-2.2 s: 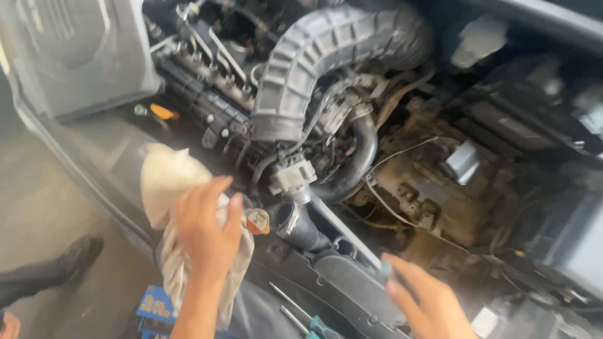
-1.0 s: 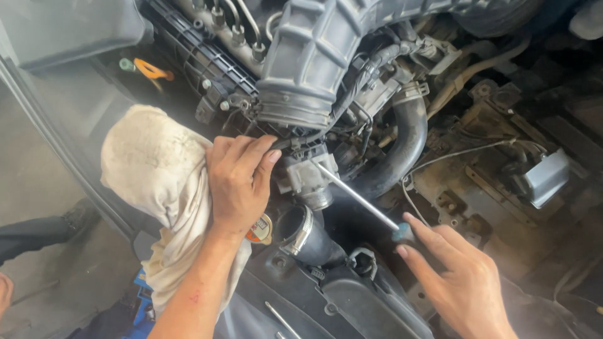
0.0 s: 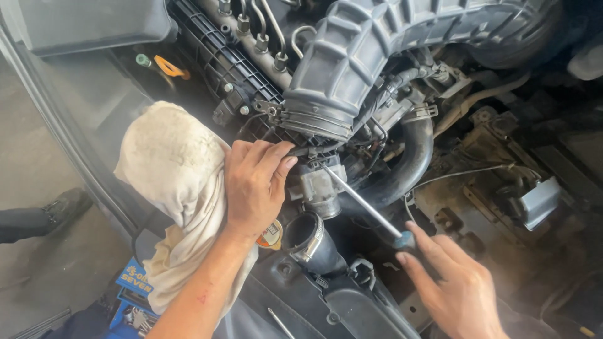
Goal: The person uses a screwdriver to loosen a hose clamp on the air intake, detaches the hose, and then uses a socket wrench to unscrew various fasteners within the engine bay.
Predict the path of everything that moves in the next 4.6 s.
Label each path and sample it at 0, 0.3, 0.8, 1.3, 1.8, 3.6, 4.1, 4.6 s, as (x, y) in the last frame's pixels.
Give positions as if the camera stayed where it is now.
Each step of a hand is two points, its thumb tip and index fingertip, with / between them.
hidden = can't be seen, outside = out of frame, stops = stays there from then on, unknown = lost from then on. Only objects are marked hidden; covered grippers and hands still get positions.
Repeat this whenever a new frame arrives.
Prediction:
large gray-handled flat screwdriver: (396, 234) (381, 258) (335, 281) (310, 277) (301, 287) hidden hidden (462, 298)
left hand: (295, 157)/(293, 145) (294, 156)/(291, 142) (292, 160)/(288, 146) (288, 164)/(285, 148) (289, 168)/(286, 154) (361, 164)/(360, 144) (384, 94)/(386, 82) (393, 92)/(403, 76)
right hand: (404, 258)/(413, 223) (383, 291)/(398, 253) (333, 304)/(347, 269) (301, 301)/(320, 261) (290, 309)/(310, 265) unknown

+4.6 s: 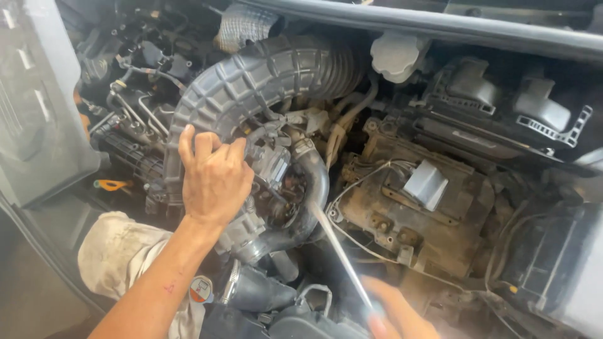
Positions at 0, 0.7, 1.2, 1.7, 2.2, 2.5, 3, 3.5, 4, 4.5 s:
large gray-handled flat screwdriver: (364, 297) (309, 205) (307, 205) (314, 201) (303, 219) (309, 218) (307, 202) (305, 198) (307, 210) (309, 202)
right hand: (357, 293)/(350, 263) (313, 207)/(302, 197) (315, 213)/(305, 196) (320, 206)/(303, 194) (315, 210)/(290, 208) (316, 211)/(295, 206) (313, 207)/(306, 189) (312, 206)/(301, 186) (310, 220)/(306, 201) (310, 210)/(311, 191)

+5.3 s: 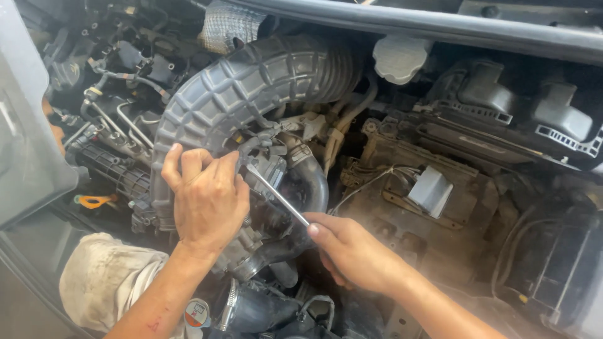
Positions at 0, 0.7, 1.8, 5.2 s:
large gray-handled flat screwdriver: (305, 223) (306, 223) (312, 226) outside
beige rag bundle: (113, 282) (113, 282) (113, 282) (81, 306)
left hand: (237, 179)/(237, 158) (241, 178)/(238, 156) (244, 180)/(236, 157) (74, 325)/(61, 332)
right hand: (314, 229)/(300, 224) (312, 229)/(297, 221) (321, 246)/(315, 220) outside

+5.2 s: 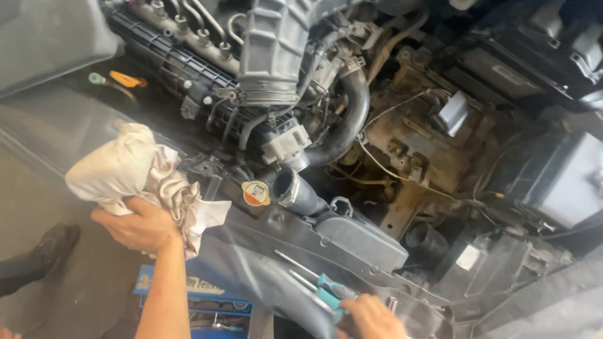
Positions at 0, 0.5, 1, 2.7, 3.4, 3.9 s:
beige rag bundle: (146, 184) (137, 184) (129, 184) (137, 195) (142, 189) (145, 183)
small ratchet wrench: hidden hidden hidden (364, 91) (371, 84) (390, 58)

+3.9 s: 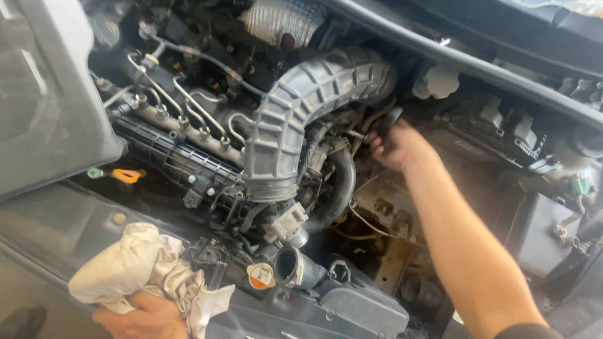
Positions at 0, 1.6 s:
left hand: (127, 296)/(122, 304) (123, 317)/(117, 326)
right hand: (382, 123)/(372, 128) (364, 140)/(364, 133)

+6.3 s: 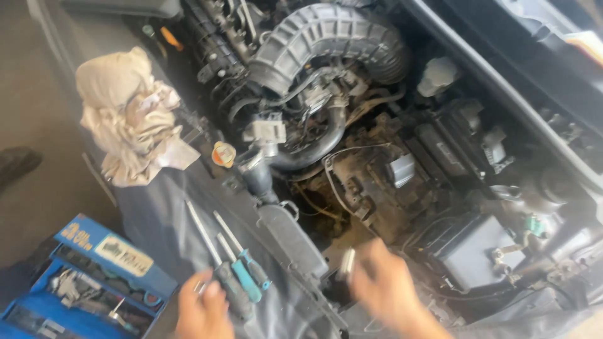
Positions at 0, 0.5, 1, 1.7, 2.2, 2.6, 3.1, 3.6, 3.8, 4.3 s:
beige rag bundle: (130, 118) (130, 118) (130, 118) (130, 118) (130, 118) (130, 118) (130, 118) (168, 101) (152, 111) (145, 104)
small ratchet wrench: (348, 264) (403, 186) stops
teal-handled socket driver: (238, 268) (256, 261) (274, 261) (306, 268) (330, 245) (405, 127) (385, 161) (407, 122) (401, 122) (393, 122)
chrome socket: (201, 287) (207, 245) (210, 236) (252, 227) (284, 204) (374, 90) (355, 142) (378, 100) (375, 98) (371, 97)
left hand: (225, 301)/(223, 290) (220, 239)/(219, 234) (211, 228)/(212, 224) (245, 227)/(251, 220) (286, 200)/(289, 194) (262, 109)/(246, 94) (352, 112)/(360, 121) (173, 129)/(168, 132) (152, 152)/(146, 149) (159, 147)/(154, 143)
right hand: (352, 264)/(356, 252) (280, 289)/(288, 276) (308, 283)/(294, 268) (347, 301)/(337, 279) (340, 262)/(338, 247) (411, 144)/(400, 161) (397, 183)/(384, 186) (414, 133)/(408, 136) (411, 132)/(404, 138) (402, 133)/(396, 137)

